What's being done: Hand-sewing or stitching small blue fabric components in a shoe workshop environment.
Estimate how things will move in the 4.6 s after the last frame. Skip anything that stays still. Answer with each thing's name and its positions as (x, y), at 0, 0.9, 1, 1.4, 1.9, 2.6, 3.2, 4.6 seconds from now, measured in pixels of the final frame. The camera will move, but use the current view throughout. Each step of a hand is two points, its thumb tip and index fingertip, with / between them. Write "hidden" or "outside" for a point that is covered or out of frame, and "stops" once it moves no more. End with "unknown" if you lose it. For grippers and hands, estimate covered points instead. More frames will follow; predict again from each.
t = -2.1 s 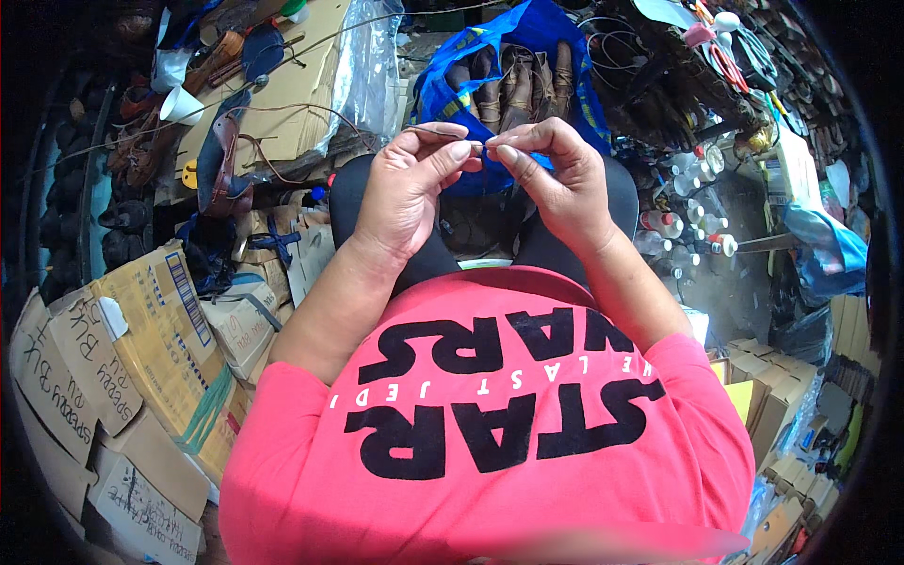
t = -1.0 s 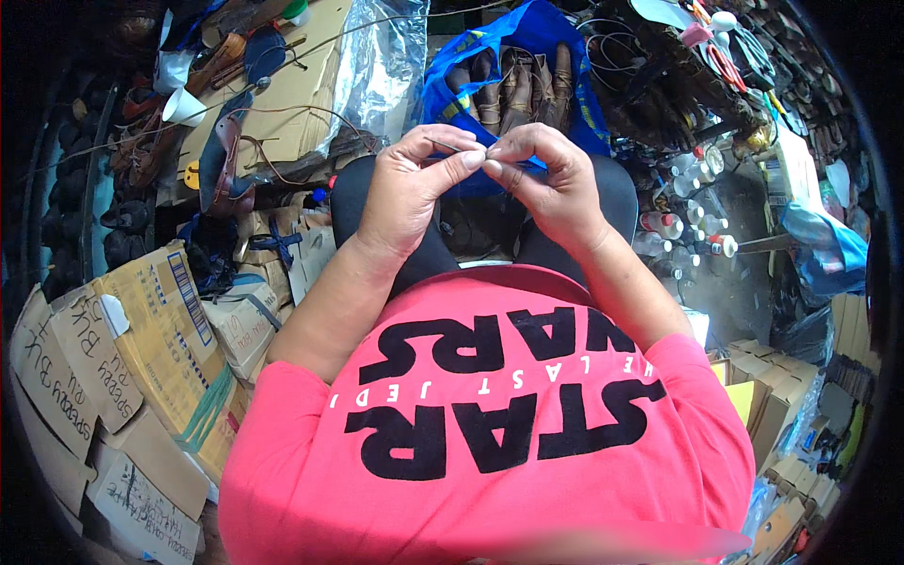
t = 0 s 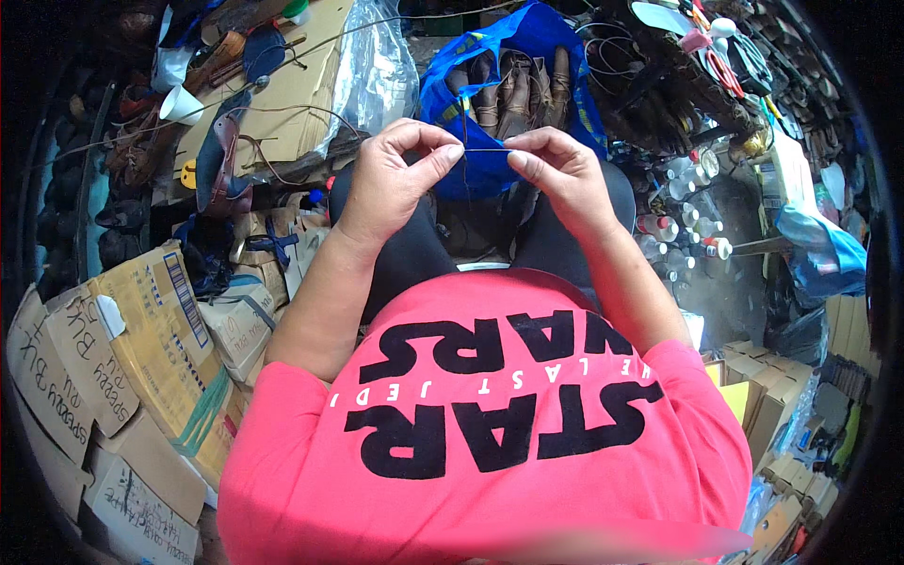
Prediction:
thin metal sewing needle: (486, 150) (481, 158) (482, 158) (490, 157) (486, 130) hidden hidden hidden
brown sewing thread: (465, 153) (470, 158) (472, 158) (480, 157) (488, 159) hidden hidden hidden
left hand: (459, 156)/(458, 148) (460, 159)/(463, 152) (464, 159)/(466, 153) (472, 162)/(475, 155) (496, 194)/(479, 132) (486, 173)/(484, 166) (474, 161)/(471, 162) (496, 141)/(487, 146)
right hand: (512, 162)/(507, 149) (499, 170)/(505, 166) (498, 170)/(504, 167) (496, 172)/(496, 146) (507, 140)/(494, 134) (499, 176)/(500, 164) (493, 170)/(499, 166) (505, 156)/(501, 131)

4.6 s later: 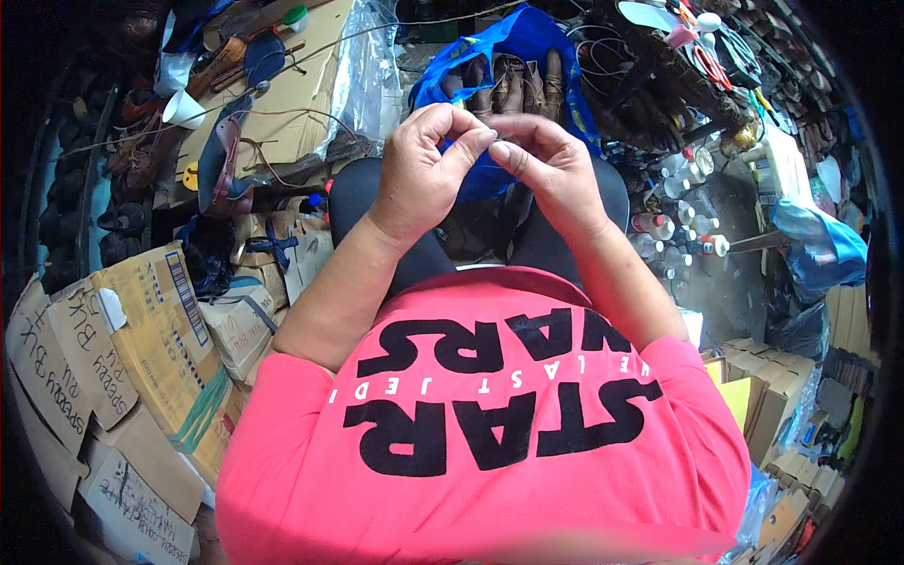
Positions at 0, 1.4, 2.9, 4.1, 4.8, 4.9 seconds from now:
left hand: (488, 137)/(479, 142) (503, 158)/(512, 137) (502, 162)/(509, 147) stops
right hand: (496, 150)/(493, 128) (520, 156)/(515, 152) (519, 150)/(522, 147) stops

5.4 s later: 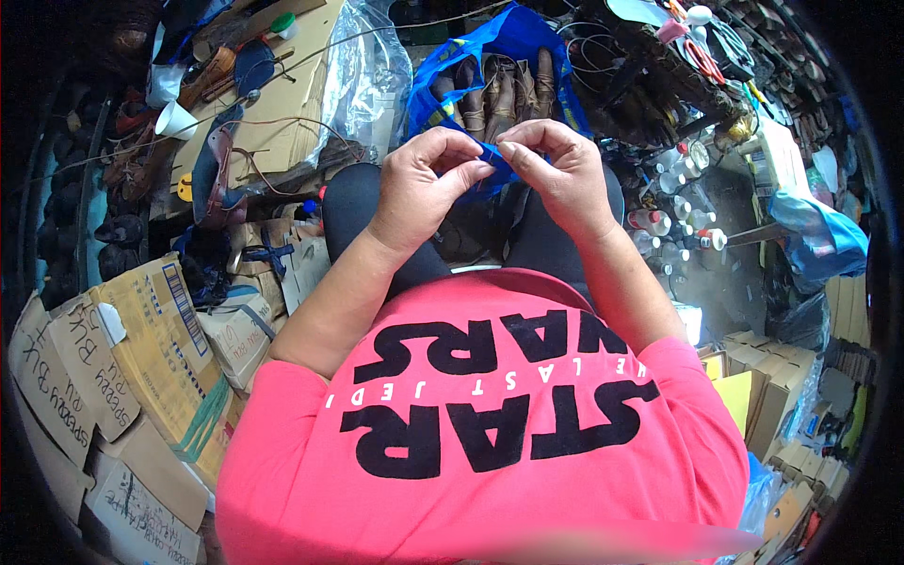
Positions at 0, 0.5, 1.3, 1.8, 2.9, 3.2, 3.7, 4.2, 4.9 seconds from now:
thin metal sewing needle: (492, 148) (493, 148) (497, 147) (494, 146) (513, 139) (512, 140) (507, 138) stops
brown sewing thread: (494, 153) (493, 150) (497, 152) (494, 153) (513, 148) (513, 148) (510, 145) stops
left hand: (483, 168)/(481, 151) (476, 159)/(482, 146) (483, 152)/(486, 145) (484, 149)/(481, 146) (509, 154)/(510, 140) (507, 151)/(508, 139) (502, 151)/(501, 135) (490, 138)/(493, 128) (495, 141)/(494, 133)

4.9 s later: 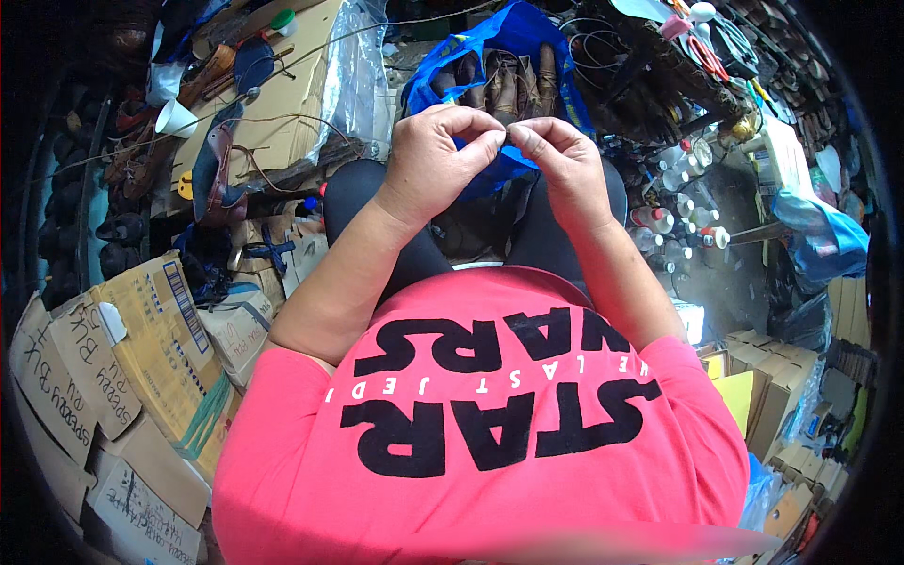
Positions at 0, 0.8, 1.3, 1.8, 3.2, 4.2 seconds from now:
right hand: (520, 132)/(513, 131) (514, 137)/(505, 127) (530, 132)/(508, 117) (503, 143)/(498, 138) stops

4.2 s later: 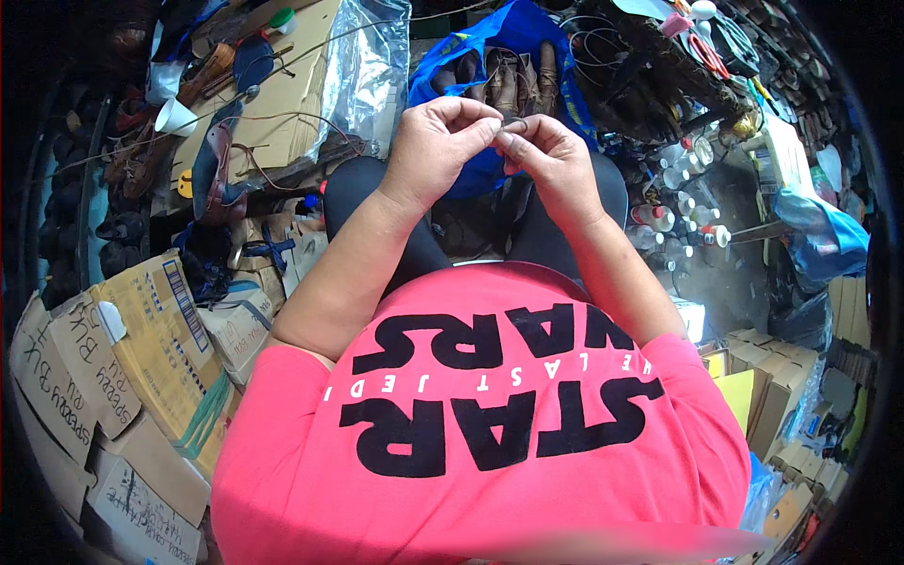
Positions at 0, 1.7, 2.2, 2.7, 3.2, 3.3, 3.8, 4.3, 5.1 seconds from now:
thin metal sewing needle: (510, 123) (503, 131) (495, 138) (505, 130) stops
brown sewing thread: (501, 138) (503, 136) (497, 143) (498, 138) (499, 138) (499, 138) (496, 149) (499, 161) (507, 149)
left hand: (493, 124)/(497, 117) (487, 122)/(492, 116) (479, 130)/(489, 123) (484, 133)/(493, 120) (489, 132)/(494, 123) (489, 132)/(492, 126) (486, 138)/(485, 134) stops

